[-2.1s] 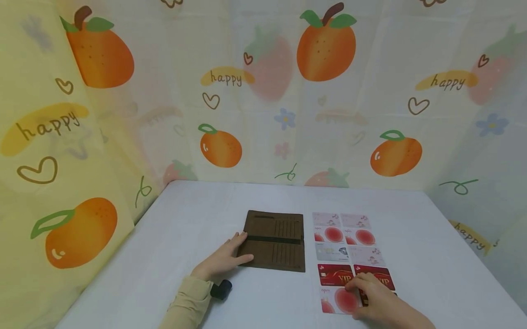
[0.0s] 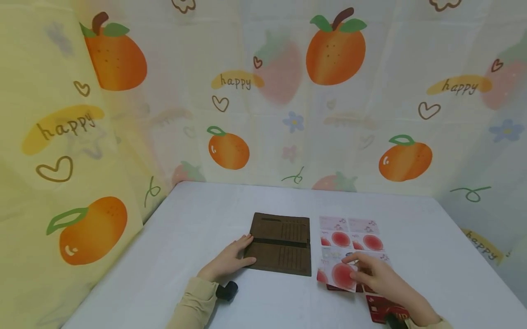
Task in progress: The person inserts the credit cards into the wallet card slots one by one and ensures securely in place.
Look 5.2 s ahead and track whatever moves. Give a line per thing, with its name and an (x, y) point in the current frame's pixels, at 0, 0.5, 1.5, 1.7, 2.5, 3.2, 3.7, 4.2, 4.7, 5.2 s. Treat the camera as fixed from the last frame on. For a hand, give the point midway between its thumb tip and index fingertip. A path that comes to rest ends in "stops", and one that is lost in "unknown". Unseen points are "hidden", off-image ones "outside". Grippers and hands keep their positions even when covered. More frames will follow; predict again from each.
pink card with red circle: (337, 274) (317, 252) (296, 253) (295, 256) (292, 257) (286, 258) (286, 257) stops
right hand: (339, 269) (321, 250) (300, 248) (298, 250) (292, 251) (283, 251) (292, 256) (292, 264) (285, 263) (283, 263)

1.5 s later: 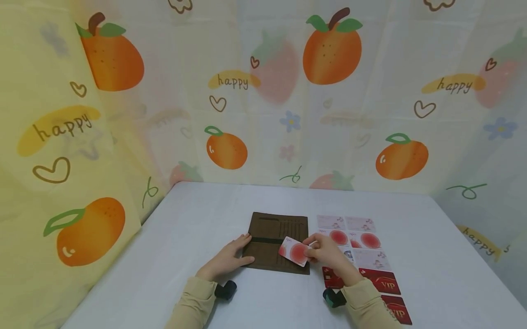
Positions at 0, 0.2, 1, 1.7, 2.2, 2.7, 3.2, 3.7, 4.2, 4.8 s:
pink card with red circle: (294, 251) (293, 255) (290, 256) (285, 257) (284, 256) (285, 256) (282, 256) stops
right hand: (298, 246) (296, 249) (290, 250) (282, 250) (290, 255) (291, 263) (283, 262) (281, 262) stops

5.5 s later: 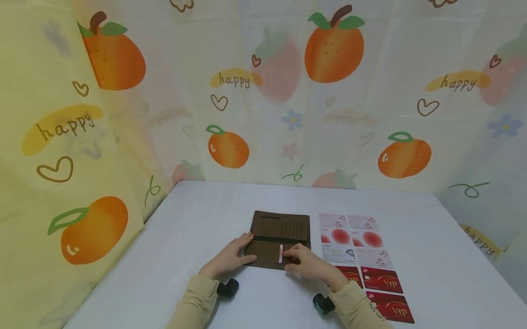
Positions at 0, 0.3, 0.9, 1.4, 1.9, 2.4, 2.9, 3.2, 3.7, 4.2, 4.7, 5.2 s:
red VIP card: (391, 307) (391, 307) (391, 307) (391, 307) (391, 307) (388, 307) (390, 308) (389, 308) (373, 290) (337, 255) (314, 243) (303, 248)
right hand: (278, 260) (288, 260) (341, 273) (378, 288) (387, 297) (385, 304) (387, 304) (386, 301) (374, 280) (342, 250) (319, 237) (306, 243)

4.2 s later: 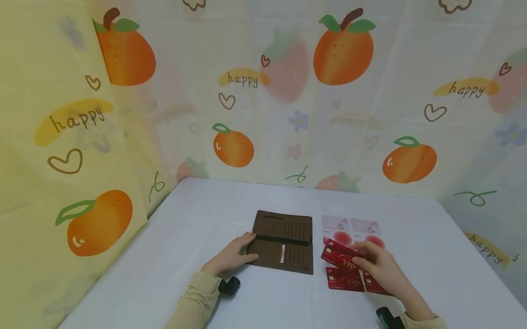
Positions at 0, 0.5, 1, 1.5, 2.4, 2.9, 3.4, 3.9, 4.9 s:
red VIP card: (341, 256) (318, 243) (306, 249) (302, 253) (299, 256) (296, 255) (295, 256) (296, 255) (289, 254)
right hand: (345, 252) (322, 239) (308, 244) (306, 248) (299, 249) (293, 247) (301, 248) (305, 260) (291, 258)

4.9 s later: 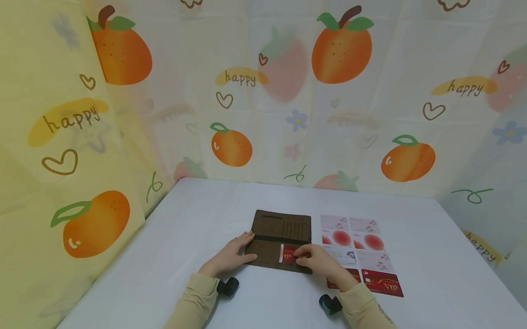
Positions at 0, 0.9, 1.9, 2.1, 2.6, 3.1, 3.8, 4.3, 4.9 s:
right hand: (290, 258) (290, 258) (285, 259) (285, 259) (286, 259) (312, 256) (343, 268) (344, 273) (344, 277)

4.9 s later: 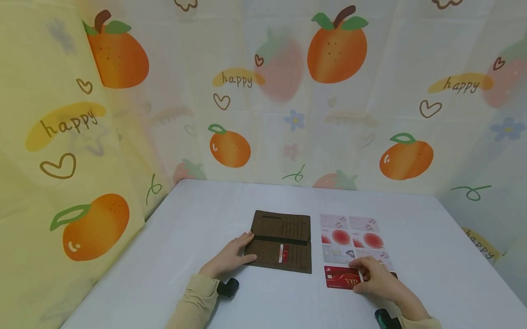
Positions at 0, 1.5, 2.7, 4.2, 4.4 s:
red VIP card: (343, 278) (329, 265) (309, 248) (300, 255) (299, 255)
right hand: (344, 276) (334, 256) (313, 242) (303, 247) (302, 246)

